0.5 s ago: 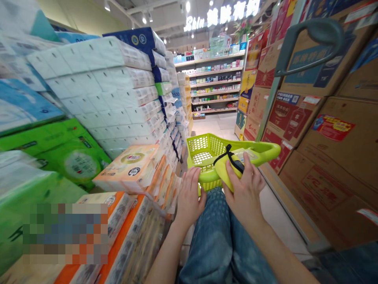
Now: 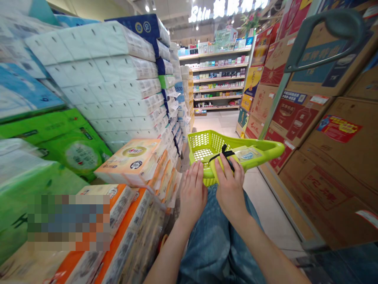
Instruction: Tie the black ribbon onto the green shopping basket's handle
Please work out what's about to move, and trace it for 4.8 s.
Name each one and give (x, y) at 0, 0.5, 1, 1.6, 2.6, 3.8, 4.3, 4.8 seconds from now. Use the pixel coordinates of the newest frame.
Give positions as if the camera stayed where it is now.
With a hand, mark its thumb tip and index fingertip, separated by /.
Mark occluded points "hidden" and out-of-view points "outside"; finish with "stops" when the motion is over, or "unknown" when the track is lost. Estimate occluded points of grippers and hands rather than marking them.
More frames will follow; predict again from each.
yellow cloth with black ribbon: (222, 165) (243, 160) (235, 163) (237, 164) (213, 169) (233, 164) (240, 164) (217, 170)
left hand: (201, 184)/(203, 163) (202, 189)/(205, 168) (203, 191)/(204, 170) (205, 190)/(204, 170) stops
right hand: (219, 176)/(213, 160) (242, 175)/(234, 154) (238, 178)/(228, 159) (237, 179)/(228, 161) (208, 185)/(203, 168) (228, 181)/(221, 161) (242, 180)/(230, 163) (213, 186)/(206, 170)

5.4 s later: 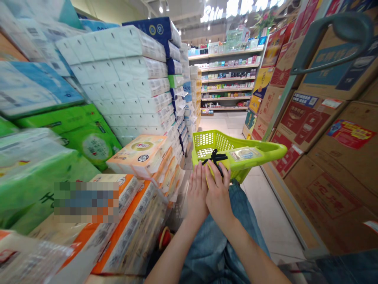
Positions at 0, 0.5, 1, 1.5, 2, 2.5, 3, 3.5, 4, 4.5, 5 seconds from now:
yellow cloth with black ribbon: (215, 166) (235, 162) (234, 163) (216, 167) (239, 164) (234, 164) (216, 168) (227, 166) (238, 166) (218, 168) (221, 166)
right hand: (208, 182)/(203, 165) (231, 179)/(224, 159) (236, 179)/(225, 162) (211, 183)/(205, 166) (235, 180)/(228, 160) (235, 180)/(225, 162) (209, 182)/(203, 166) (221, 180)/(216, 161) (238, 183)/(228, 163) (214, 183)/(206, 167) (214, 181)/(209, 163)

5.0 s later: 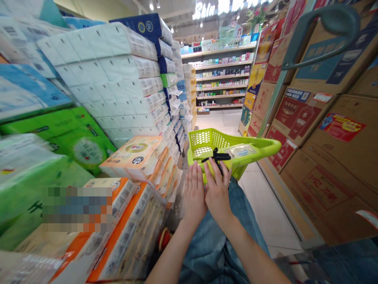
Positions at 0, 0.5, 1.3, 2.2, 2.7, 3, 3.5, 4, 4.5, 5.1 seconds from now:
yellow cloth with black ribbon: (216, 165) (237, 162) (235, 163) (233, 163) (213, 168) (231, 165) (213, 169) (239, 164) (219, 170) (214, 167)
right hand: (209, 180)/(204, 163) (235, 179)/(224, 160) (232, 179)/(222, 161) (231, 179)/(221, 162) (207, 185)/(200, 168) (230, 181)/(219, 163) (206, 186)/(199, 168) (236, 180)/(227, 160) (217, 186)/(207, 171) (208, 184)/(201, 168)

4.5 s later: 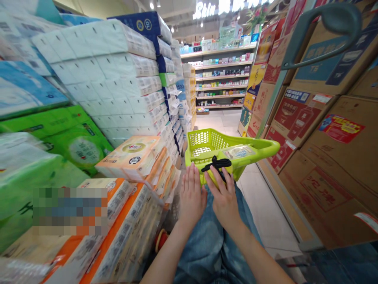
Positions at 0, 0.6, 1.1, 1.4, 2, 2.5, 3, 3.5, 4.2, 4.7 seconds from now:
yellow cloth with black ribbon: (216, 171) (211, 169) (240, 162) (211, 167) (232, 167) (230, 167) (210, 168) (236, 164) (240, 161) (218, 169)
right hand: (214, 188)/(204, 172) (205, 186)/(197, 169) (238, 181)/(228, 160) (205, 185)/(198, 168) (225, 183)/(217, 162) (230, 184)/(217, 166) (204, 187)/(195, 170) (232, 181)/(223, 161) (239, 180)/(229, 159) (218, 186)/(206, 170)

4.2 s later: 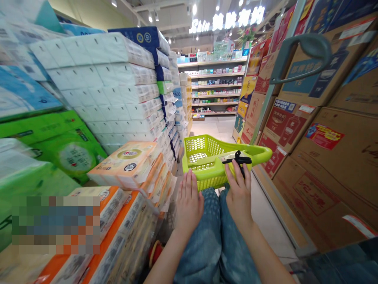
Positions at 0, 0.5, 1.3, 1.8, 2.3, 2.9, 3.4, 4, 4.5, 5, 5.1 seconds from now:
yellow cloth with black ribbon: (237, 167) (215, 176) (229, 173) (209, 175) (207, 175) (220, 174) (236, 170) (228, 171) (256, 154) (246, 157) (243, 157)
left hand: (198, 191)/(194, 174) (197, 192)/(194, 175) (198, 192)/(194, 174) (197, 192)/(194, 175) (195, 192)/(194, 175) (198, 192)/(193, 174) (198, 192)/(194, 174) (198, 191)/(194, 174) (210, 189)/(210, 172) (214, 180)/(213, 161) (210, 181)/(210, 161)
right hand: (236, 186)/(226, 165) (216, 192)/(204, 176) (228, 190)/(216, 171) (207, 193)/(197, 177) (202, 193)/(194, 175) (212, 190)/(207, 170) (234, 188)/(225, 168) (226, 188)/(216, 170) (254, 167)/(244, 152) (243, 165)/(236, 152) (241, 166)/(234, 152)

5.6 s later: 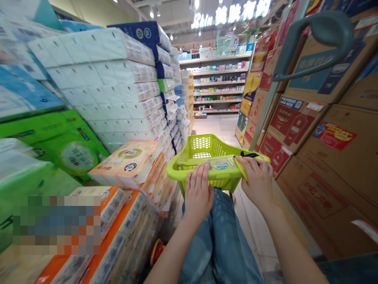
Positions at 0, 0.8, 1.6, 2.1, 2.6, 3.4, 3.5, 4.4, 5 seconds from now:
yellow cloth with black ribbon: (248, 163) (226, 175) (232, 174) (228, 175) (256, 171) (257, 172) (256, 173) (242, 174) (253, 173)
right hand: (244, 172)/(236, 157) (222, 192)/(217, 168) (228, 190)/(218, 172) (223, 190)/(220, 170) (249, 188)/(250, 165) (249, 190)/(250, 165) (247, 191)/(250, 165) (232, 191)/(233, 168) (243, 190)/(245, 165)

